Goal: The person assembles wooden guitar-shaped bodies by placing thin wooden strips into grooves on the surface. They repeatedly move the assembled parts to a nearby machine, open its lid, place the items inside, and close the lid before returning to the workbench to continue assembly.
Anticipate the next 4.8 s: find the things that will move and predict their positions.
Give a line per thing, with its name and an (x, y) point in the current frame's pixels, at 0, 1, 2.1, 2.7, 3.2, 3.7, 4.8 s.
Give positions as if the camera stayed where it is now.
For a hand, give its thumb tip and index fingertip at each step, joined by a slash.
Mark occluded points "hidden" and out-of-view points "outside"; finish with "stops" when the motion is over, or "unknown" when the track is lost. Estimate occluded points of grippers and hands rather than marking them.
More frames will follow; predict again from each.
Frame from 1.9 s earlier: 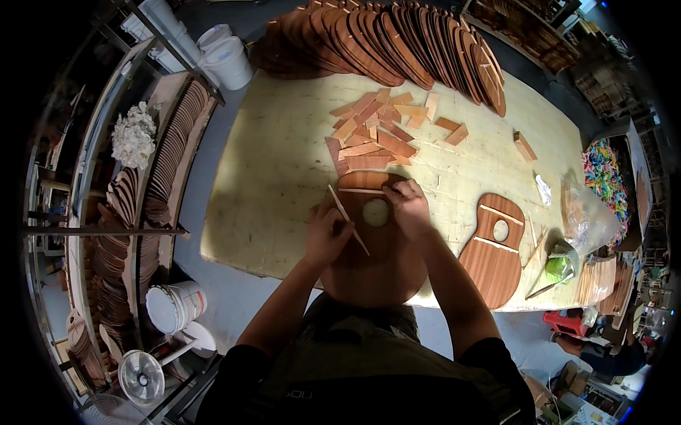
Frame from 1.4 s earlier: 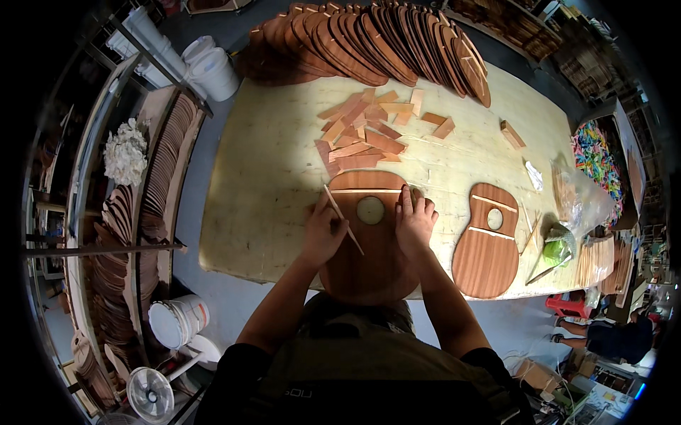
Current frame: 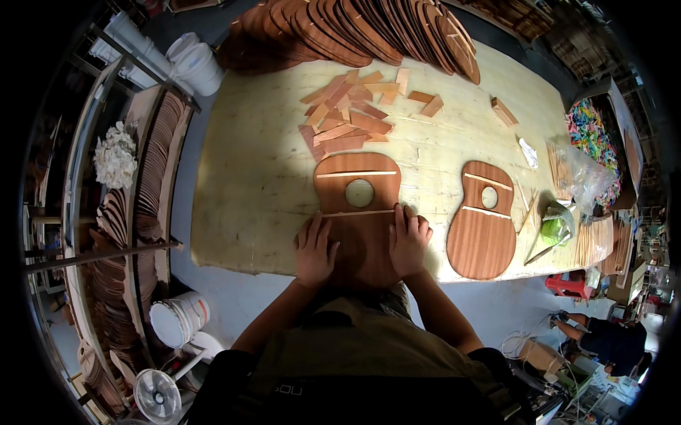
flat trapezoid wooden plate: (432, 106) (432, 112) (385, 176) (386, 222) (414, 216) (516, 255) (548, 267)
flat trapezoid wooden plate: (420, 97) (420, 97) (388, 182) (390, 219) (410, 215) (473, 249) (515, 271)
left hand: (336, 244)/(329, 221) (300, 239)/(292, 216) (359, 168)/(375, 164) (373, 181)/(389, 197) (394, 203)/(416, 197) (485, 248)/(493, 239) (522, 257)/(521, 250)
right hand: (393, 228)/(400, 205) (433, 121)/(437, 123) (400, 190)/(408, 184) (395, 239)/(404, 236) (430, 222)/(418, 232) (509, 237)/(499, 239) (541, 276)/(541, 275)

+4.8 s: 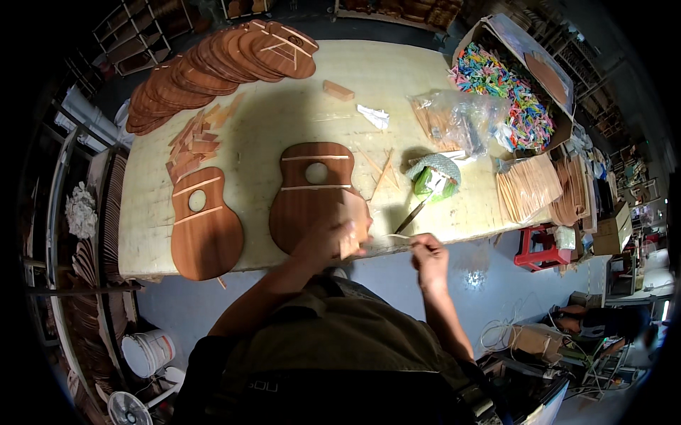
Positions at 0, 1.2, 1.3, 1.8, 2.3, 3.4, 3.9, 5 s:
flat trapezoid wooden plate: (354, 216) (331, 219) (334, 224) (325, 222) (320, 217) hidden hidden (319, 218)
flat trapezoid wooden plate: (350, 239) (339, 196) hidden hidden hidden (301, 216) (295, 235) (196, 248)
glue brush: (415, 214) (363, 213) (370, 200) (367, 200) (346, 197) (333, 210) (313, 221) (203, 218)
left hand: (346, 220)/(358, 215) (318, 210)/(339, 213) (319, 212)/(341, 214) (318, 231)/(321, 218) (301, 238)/(304, 222) (287, 210)/(308, 200) (284, 219)/(307, 215) (198, 267)/(195, 255)
right hand: (417, 242)/(416, 241) (378, 225)/(377, 214) (382, 214)/(384, 204) (355, 225)/(355, 225) (341, 219)/(345, 221) (321, 228)/(323, 234) (339, 227)/(346, 223) (228, 238)/(232, 240)

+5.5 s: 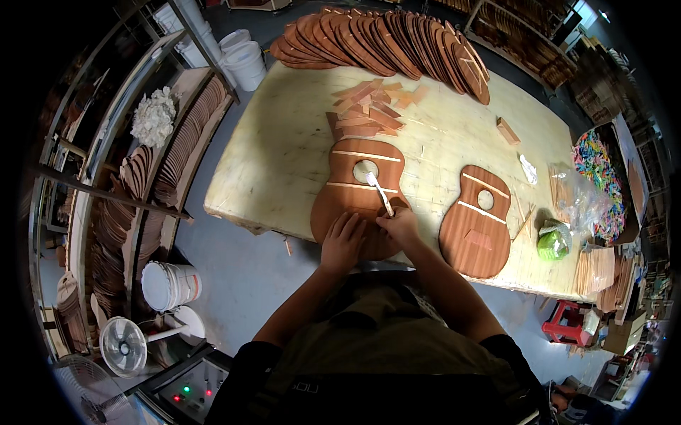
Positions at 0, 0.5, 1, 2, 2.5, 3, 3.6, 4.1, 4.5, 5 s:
glue brush: (383, 197) (408, 193) (525, 233) (535, 258) stops
clear plastic bag of wooden strips: (579, 198) (579, 198) (579, 198) (579, 198) (579, 198) (579, 198) (548, 193) (551, 191) (551, 196) (558, 197)
left hand: (362, 239)/(365, 222) (358, 238)/(362, 220) (358, 237)/(361, 220) (456, 263)/(456, 258) (456, 256)/(455, 247) (450, 262)/(455, 259) (444, 265)/(454, 264) (447, 277)/(453, 262) (453, 267)/(463, 262) (451, 266)/(460, 261)
right hand: (378, 219)/(383, 220) (401, 208)/(405, 213) (514, 242)/(507, 243) (530, 224)/(530, 224) (521, 221)/(522, 216) (589, 218)/(586, 216) (546, 185)/(547, 184) (556, 181)/(558, 184) (552, 188)/(554, 188) (571, 190)/(569, 192)

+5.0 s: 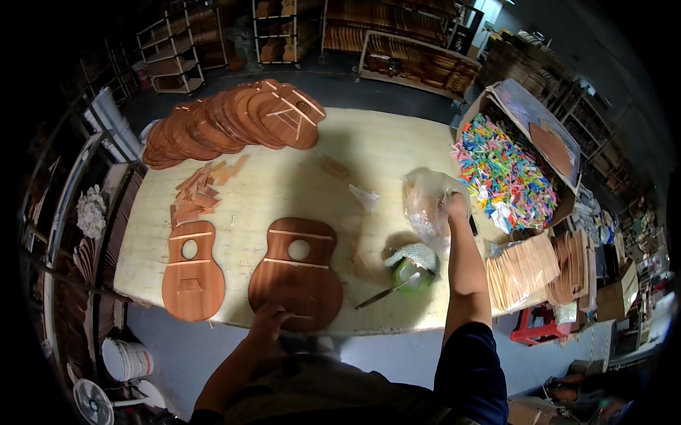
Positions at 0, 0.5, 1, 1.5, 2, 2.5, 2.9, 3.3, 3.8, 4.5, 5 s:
glue brush: (379, 295) (379, 295) (379, 295) (379, 295) (379, 295) (379, 295) (379, 295) (379, 295) (379, 295) (413, 302) (421, 295)
short thin wooden strip: hidden (303, 298) (301, 302) (290, 301) (288, 296) (303, 313) (293, 312) (295, 311) (295, 312) (293, 299) (294, 295)
left hand: (282, 322)/(291, 316) (286, 325)/(294, 317) (290, 323)/(290, 318) (288, 319)/(292, 313) (286, 320)/(290, 316) (289, 317)/(294, 308) (277, 323)/(277, 303) (280, 314)/(285, 301) (276, 313)/(285, 304) (282, 305)/(281, 302) (288, 295)/(296, 296)
right hand: (444, 193)/(444, 195) (308, 309)/(307, 300) (323, 307)/(325, 304) (318, 323)/(312, 318) (301, 315)/(306, 310) (318, 321)/(319, 303) (297, 333)/(316, 305) (317, 311)/(314, 295) (325, 307)/(328, 292) (410, 311)/(413, 304) (437, 303)/(428, 296)

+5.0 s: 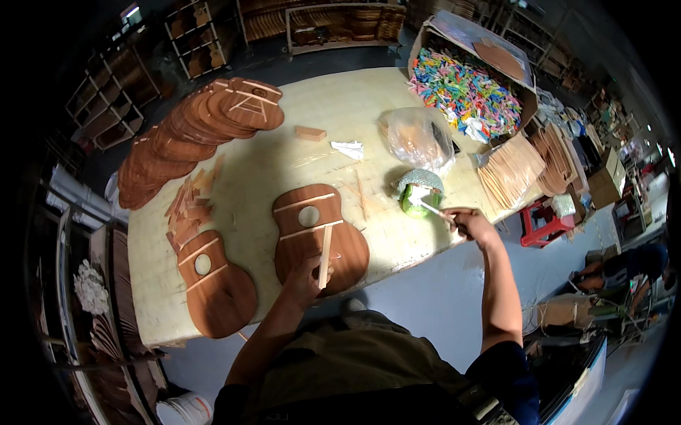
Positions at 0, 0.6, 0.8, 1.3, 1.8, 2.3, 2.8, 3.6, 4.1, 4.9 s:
glue brush: (441, 214) (364, 254) (356, 266) (361, 273) (410, 224) (407, 230) stops
short thin wooden strip: (326, 256) (338, 249) (334, 249) (317, 248) (306, 266) (319, 263) (339, 246) (333, 247) (340, 247) (340, 247)
short thin wooden strip: hidden hidden hidden hidden hidden hidden (301, 264) (299, 266) (252, 281) (233, 300)
short thin wooden strip: hidden hidden hidden hidden hidden hidden (300, 264) (298, 266) (251, 282) (232, 300)
left hand: (320, 258)/(328, 257) (332, 248)/(338, 251) (327, 253)/(336, 253) (308, 251)/(316, 250) (301, 270)/(306, 260) (317, 268)/(322, 261) (302, 267)/(300, 263) (298, 268)/(299, 263) (250, 286)/(252, 278) (230, 305)/(233, 297)
right hand: (456, 218)/(446, 214) (387, 264)/(383, 250) (380, 271)/(376, 257) (372, 277)/(370, 266) (384, 238)/(388, 231) (334, 271)/(332, 271) (350, 260)/(350, 254) (338, 257)/(338, 253) (309, 271)/(312, 265) (304, 271)/(305, 262)

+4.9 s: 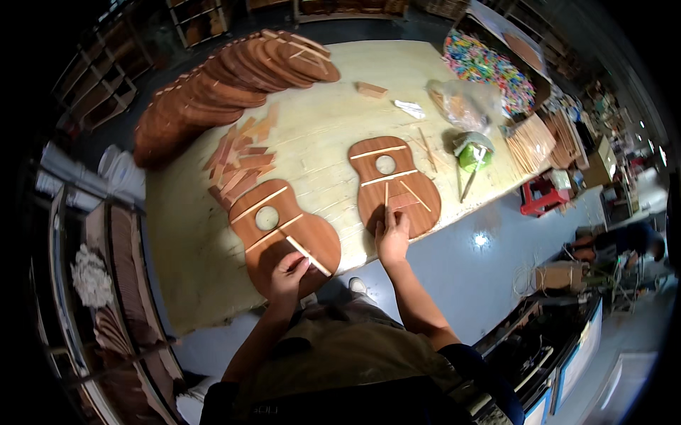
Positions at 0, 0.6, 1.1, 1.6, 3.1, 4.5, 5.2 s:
short thin wooden strip: (309, 256) (302, 248) (302, 242) (301, 240) (301, 242) (311, 246) (311, 246)
short thin wooden strip: (308, 256) (280, 263) (271, 262) (271, 258) (273, 257) (280, 267) (280, 267)
left hand: (306, 261)/(307, 253) (286, 266)/(285, 262) (275, 268)/(273, 263) (277, 265)/(273, 260) (278, 269)/(274, 264) (355, 278)/(360, 269) (363, 240)/(371, 217)
right hand: (386, 219)/(387, 210) (322, 257)/(321, 251) (323, 250)/(317, 246) (323, 248)/(314, 245) (320, 249)/(315, 246) (436, 378)/(428, 379) (413, 233)/(437, 221)

